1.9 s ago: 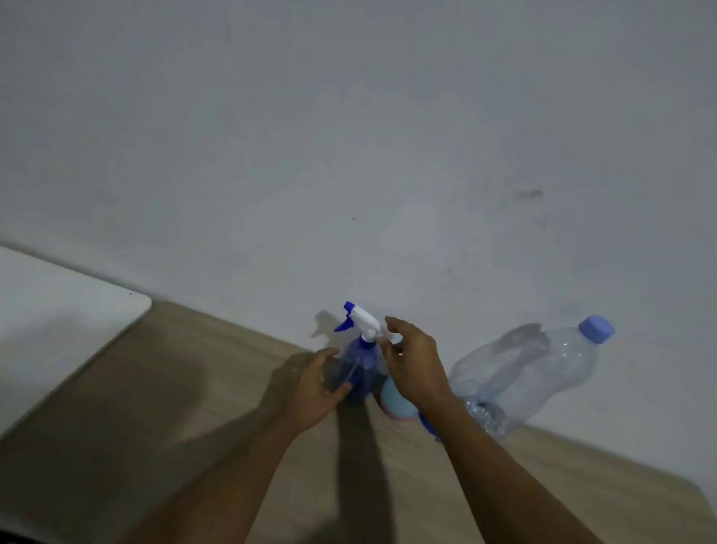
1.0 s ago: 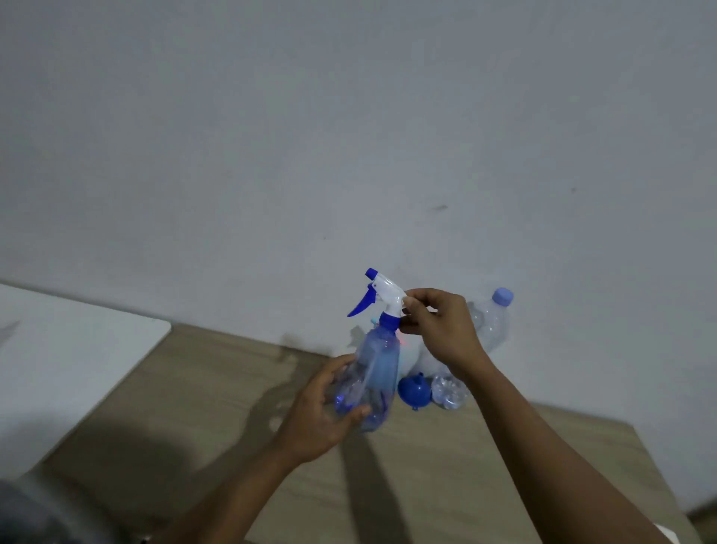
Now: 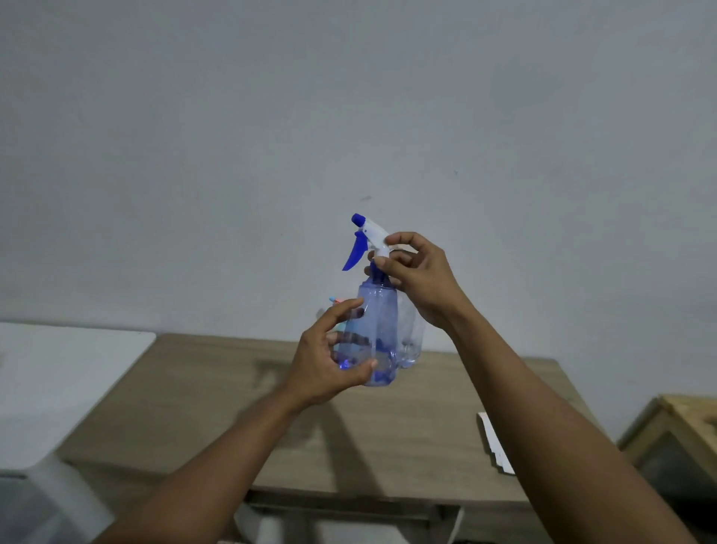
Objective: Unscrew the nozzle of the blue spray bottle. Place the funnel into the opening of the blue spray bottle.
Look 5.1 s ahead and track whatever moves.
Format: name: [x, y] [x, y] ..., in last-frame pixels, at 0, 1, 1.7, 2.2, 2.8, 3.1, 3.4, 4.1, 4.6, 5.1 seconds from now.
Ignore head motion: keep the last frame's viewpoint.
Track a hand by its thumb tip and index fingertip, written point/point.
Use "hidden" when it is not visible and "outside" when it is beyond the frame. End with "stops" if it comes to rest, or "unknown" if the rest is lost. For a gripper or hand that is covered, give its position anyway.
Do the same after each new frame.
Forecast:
translucent blue spray bottle body: [373, 334] [370, 316] [361, 312] [346, 336] [340, 384] [341, 395] [340, 398] [338, 386] [339, 393] [337, 386]
white and blue trigger nozzle: [372, 238] [363, 227] [359, 226] [440, 169] [397, 392] [395, 407] [397, 408] [396, 417] stops
left hand: [378, 362]/[361, 302] [375, 348]/[358, 288] [370, 341]/[353, 287] [352, 371]/[338, 323] [345, 417]/[332, 371] [341, 432]/[328, 387] [339, 435]/[327, 391] [339, 421]/[330, 387] [337, 421]/[331, 404] [339, 415]/[333, 389]
right hand: [377, 259]/[383, 246] [380, 249]/[376, 234] [369, 250]/[371, 231] [439, 195]/[446, 180] [407, 401]/[402, 391] [407, 413]/[400, 402] [406, 415]/[401, 407] [381, 362]/[381, 344] [363, 369]/[376, 348] [367, 359]/[381, 344]

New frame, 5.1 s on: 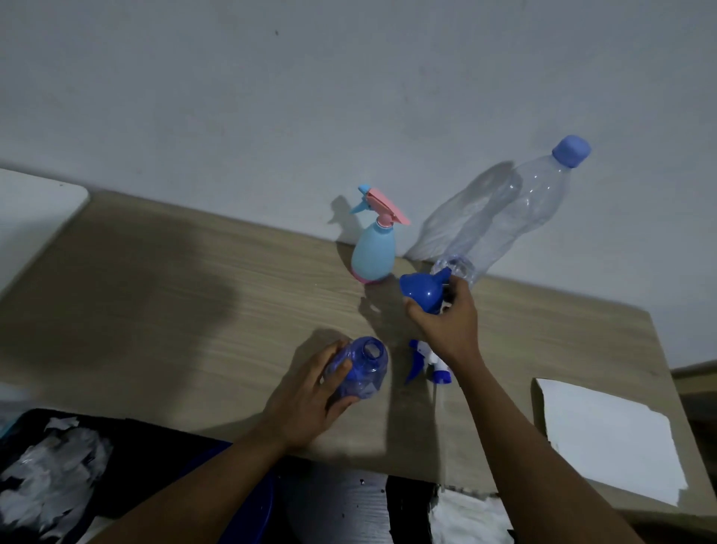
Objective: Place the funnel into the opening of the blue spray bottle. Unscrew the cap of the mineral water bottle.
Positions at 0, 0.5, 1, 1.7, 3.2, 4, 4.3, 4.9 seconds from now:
translucent blue spray bottle body: [361, 368] [363, 373] [361, 378] [364, 382] [392, 401] stops
blue funnel: [422, 290] [438, 328] [402, 337] [382, 341] [392, 355] stops
large clear water bottle: [507, 219] [507, 219] [507, 219] [507, 219] [582, 350] [574, 420] [559, 408] [554, 401]
light blue bottle cap: [571, 150] [571, 150] [571, 150] [571, 150] [692, 278] outside outside outside
left hand: [356, 389]/[349, 343] [357, 399]/[347, 348] [359, 401]/[349, 349] [353, 407]/[339, 355] [616, 348]/[591, 282] [536, 443]/[558, 383] [566, 457]/[596, 403] [578, 462]/[566, 383]
right hand: [407, 301]/[432, 280] [437, 344]/[449, 308] [379, 377]/[416, 281] [397, 361]/[426, 279] [686, 365]/[689, 321] outside [698, 390]/outside [700, 383]/outside

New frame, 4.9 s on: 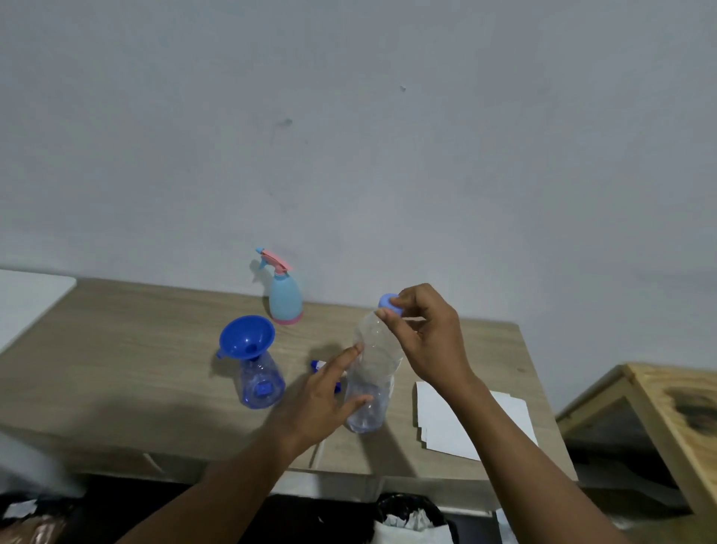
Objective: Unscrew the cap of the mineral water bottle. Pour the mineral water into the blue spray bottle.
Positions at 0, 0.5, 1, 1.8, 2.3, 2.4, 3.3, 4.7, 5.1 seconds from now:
translucent blue spray bottle body: [259, 381] [259, 381] [259, 381] [259, 381] [259, 381] [259, 381] [259, 381] [236, 386] [234, 387]
large clear water bottle: [374, 368] [371, 372] [372, 372] [374, 368] [377, 365] [377, 365] [370, 363] [347, 387] [362, 380]
light blue bottle cap: [389, 304] [387, 304] [387, 305] [390, 301] [405, 419] [396, 435] [393, 442] stops
left hand: [372, 397]/[359, 344] [369, 391]/[358, 345] [371, 392]/[358, 341] [371, 393]/[355, 342] [372, 390]/[356, 342] [372, 389]/[356, 342] [315, 387]/[302, 351] [243, 355]/[232, 322] [242, 354]/[233, 321]
right hand: [381, 311]/[396, 309] [376, 307]/[389, 307] [377, 304]/[391, 310] [394, 304]/[383, 287] [407, 427]/[405, 421] [402, 441]/[396, 438] [348, 364]/[398, 308] [289, 381]/[267, 315] [293, 380]/[271, 315]

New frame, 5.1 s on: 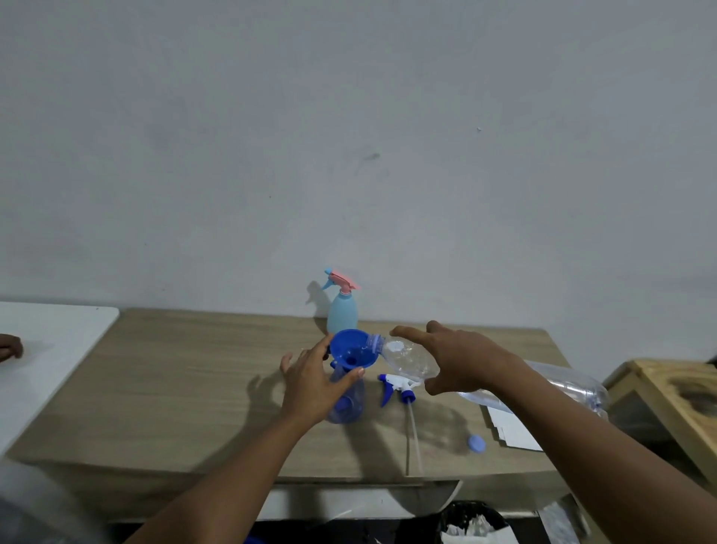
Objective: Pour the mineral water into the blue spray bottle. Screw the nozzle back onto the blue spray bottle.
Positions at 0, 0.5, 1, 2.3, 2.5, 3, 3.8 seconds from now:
translucent blue spray bottle body: [346, 399] [346, 400] [347, 400] [345, 397] [344, 397] [342, 394] [331, 386]
blue funnel: [353, 349] [352, 349] [354, 349] [352, 350] [352, 350] [352, 349] [383, 417]
large clear water bottle: [493, 377] [495, 376] [494, 378] [466, 364] [474, 352] stops
left hand: [361, 366]/[338, 336] [360, 366]/[336, 336] [362, 365]/[339, 336] [356, 376]/[330, 338] [350, 391]/[325, 356] [347, 387]/[338, 371] [338, 384]/[324, 362]
right hand: [425, 383]/[393, 327] [426, 379]/[394, 326] [427, 381]/[396, 327] [476, 346]/[514, 323] [409, 354]/[422, 322] [352, 379]/[352, 317] [372, 443]/[384, 401]

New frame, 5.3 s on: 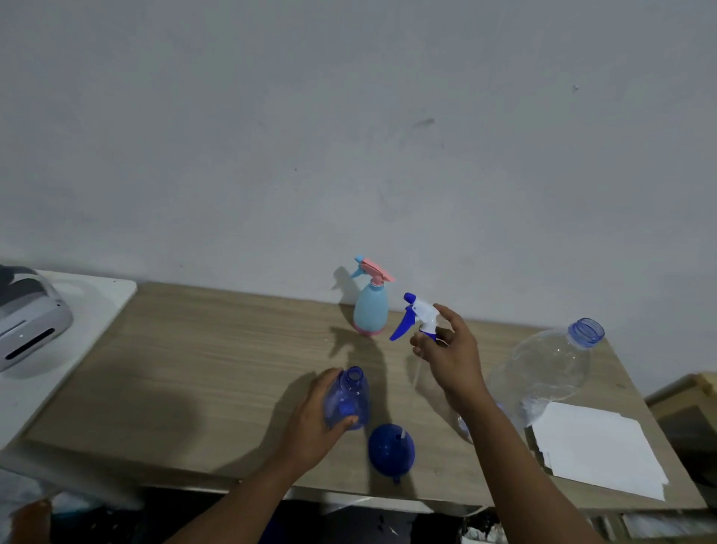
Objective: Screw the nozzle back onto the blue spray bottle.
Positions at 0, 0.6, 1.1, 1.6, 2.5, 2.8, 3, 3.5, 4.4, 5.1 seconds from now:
translucent blue spray bottle body: [348, 399] [366, 389] [389, 388] [409, 407] [421, 407] [422, 405] [424, 405] [424, 409] [425, 416] [442, 441]
white and blue trigger nozzle: [421, 314] [459, 219] [419, 271] [429, 294] [438, 281] [446, 276] [458, 285] [452, 285] [463, 286] [467, 303]
left hand: [352, 419]/[339, 370] [373, 398]/[360, 345] [390, 392]/[376, 333] [411, 403]/[393, 343] [430, 444]/[413, 339] [435, 443]/[418, 334] [440, 444]/[421, 335] [436, 443]/[420, 339] [434, 448]/[422, 344] [448, 480]/[434, 361]
right hand: [420, 338]/[434, 305] [443, 256]/[475, 219] [414, 302]/[432, 260] [433, 331]/[445, 285] [449, 309]/[449, 274] [453, 308]/[458, 267] [442, 313]/[464, 270] [457, 313]/[448, 285] [469, 318]/[462, 289] [464, 332]/[466, 304]

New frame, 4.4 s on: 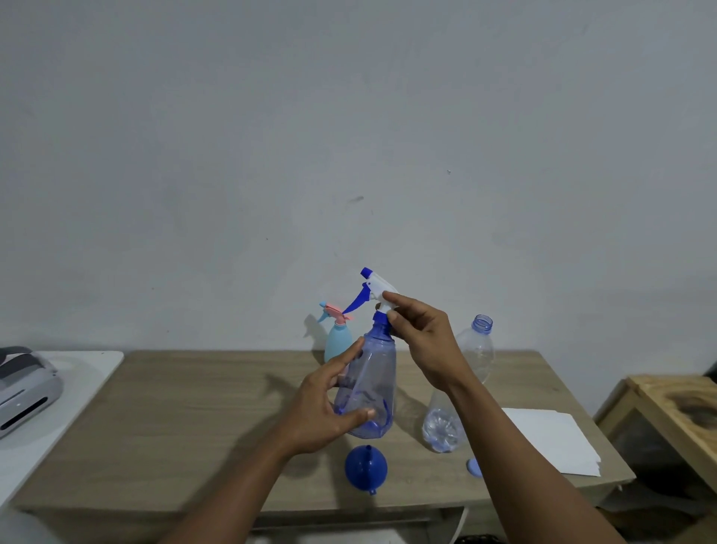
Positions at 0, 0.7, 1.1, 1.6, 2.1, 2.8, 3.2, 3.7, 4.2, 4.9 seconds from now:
translucent blue spray bottle body: [369, 386] [380, 398] [378, 396] [374, 396] [370, 386] [393, 410] [404, 419] [392, 426] [407, 437] [403, 422]
white and blue trigger nozzle: [379, 289] [380, 297] [379, 293] [375, 295] [372, 292] [391, 326] [374, 350] [343, 376] [352, 388] [363, 358]
left hand: [378, 408]/[361, 336] [386, 423]/[370, 345] [384, 418]/[368, 339] [383, 420]/[366, 342] [381, 415]/[362, 336] [302, 423]/[275, 396] [286, 463]/[248, 430] stops
right hand: [390, 315]/[382, 295] [386, 321]/[384, 303] [389, 323]/[387, 298] [392, 323]/[386, 301] [388, 322]/[386, 300] [379, 325]/[371, 322] [364, 356]/[357, 346] [332, 376]/[329, 383] [337, 382]/[360, 411] [357, 357]/[368, 364]

